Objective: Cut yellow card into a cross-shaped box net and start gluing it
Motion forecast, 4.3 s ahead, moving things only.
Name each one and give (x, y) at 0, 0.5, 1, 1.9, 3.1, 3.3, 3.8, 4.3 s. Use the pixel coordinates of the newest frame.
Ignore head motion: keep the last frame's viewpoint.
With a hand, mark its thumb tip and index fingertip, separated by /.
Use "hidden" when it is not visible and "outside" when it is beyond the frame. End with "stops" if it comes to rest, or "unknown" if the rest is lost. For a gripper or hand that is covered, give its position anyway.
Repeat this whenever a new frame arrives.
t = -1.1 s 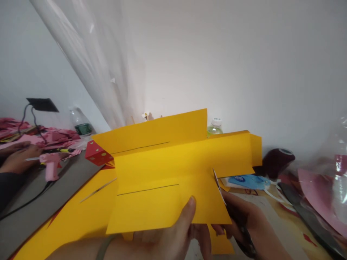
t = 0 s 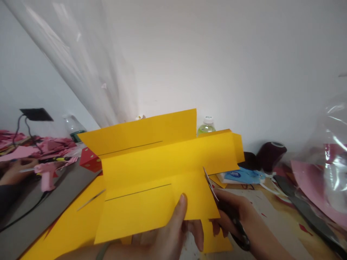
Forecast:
right hand: (212, 215)/(206, 215) (219, 220)/(207, 214) (218, 219)/(208, 215) (219, 222)/(207, 216) (213, 220)/(207, 217) (212, 220)/(206, 218) (217, 222)/(211, 220) (213, 220)/(211, 218)

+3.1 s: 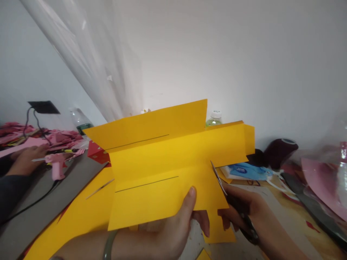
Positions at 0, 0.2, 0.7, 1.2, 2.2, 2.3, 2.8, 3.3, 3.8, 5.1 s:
left hand: (189, 185)/(202, 236) (189, 184)/(200, 233) (191, 186)/(202, 238) (191, 187)/(202, 237) (191, 190)/(204, 243) (191, 190)/(204, 243) (192, 186)/(200, 233) (192, 186)/(204, 237) (192, 186)/(204, 234) (192, 187)/(204, 239)
right hand: (221, 213)/(215, 211) (219, 214)/(214, 211) (225, 216)/(219, 214) (221, 214)/(219, 212) (222, 216)/(214, 206) (224, 218)/(215, 208) (222, 213)/(217, 209) (215, 212)/(212, 210) (220, 214)/(219, 215) (224, 216)/(221, 216)

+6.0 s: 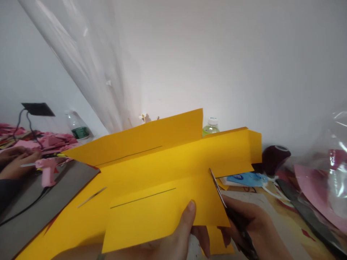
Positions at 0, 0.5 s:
left hand: (191, 196)/(201, 258) (189, 197)/(206, 251)

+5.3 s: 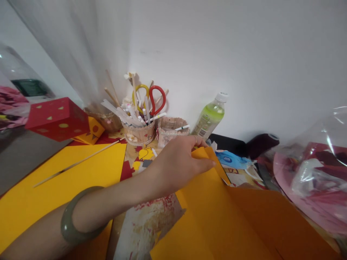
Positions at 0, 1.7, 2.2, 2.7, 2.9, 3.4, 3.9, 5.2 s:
large folded yellow card box net: (239, 224) (276, 214) (273, 210) (227, 226) (212, 234) (220, 218) (168, 201) (168, 200)
black-handled scissors: hidden hidden hidden (259, 169) (251, 179) (273, 169) (236, 183) (236, 181)
left hand: (214, 161)/(208, 162) (215, 150)/(205, 149) (214, 149)/(205, 147) (218, 162)/(219, 150) (220, 174)/(212, 160) (227, 171)/(220, 164) (191, 149)/(191, 150) (192, 150)/(189, 152)

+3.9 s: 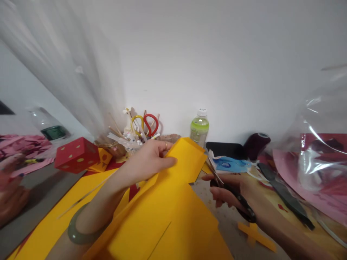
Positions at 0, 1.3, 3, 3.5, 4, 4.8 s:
large folded yellow card box net: (163, 209) (162, 208) (178, 178) (193, 169) (215, 150) (202, 135)
black-handled scissors: (224, 186) (222, 184) (232, 175) (242, 166) (263, 165) (258, 178)
left hand: (177, 162)/(178, 163) (177, 163)/(175, 165) (158, 130)/(161, 135) unknown
right hand: (204, 186)/(200, 180) (203, 184)/(204, 191) (215, 171)/(209, 165) (223, 164)/(223, 159) (240, 157)/(241, 156) (237, 173)/(239, 183)

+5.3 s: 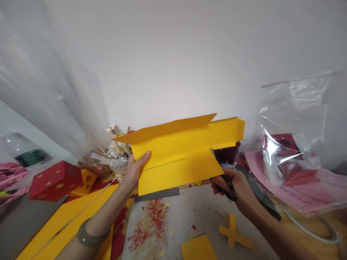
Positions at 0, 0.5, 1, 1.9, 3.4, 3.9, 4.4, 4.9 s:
large folded yellow card box net: (180, 147) (181, 147) (181, 147) (188, 156) (153, 155) (154, 155) (151, 150) (151, 151)
black-handled scissors: (227, 181) (227, 181) (226, 181) (238, 174) hidden (202, 227) (198, 217) (196, 210)
left hand: (152, 152)/(151, 148) (152, 152)/(151, 147) (152, 152)/(151, 146) (155, 155)/(155, 148) (121, 168)/(122, 159) (117, 174)/(116, 161) (116, 170)/(114, 159) (119, 169)/(117, 162)
right hand: (214, 182)/(216, 189) (219, 185)/(220, 190) (220, 186)/(219, 188) (218, 163)/(220, 167) unknown

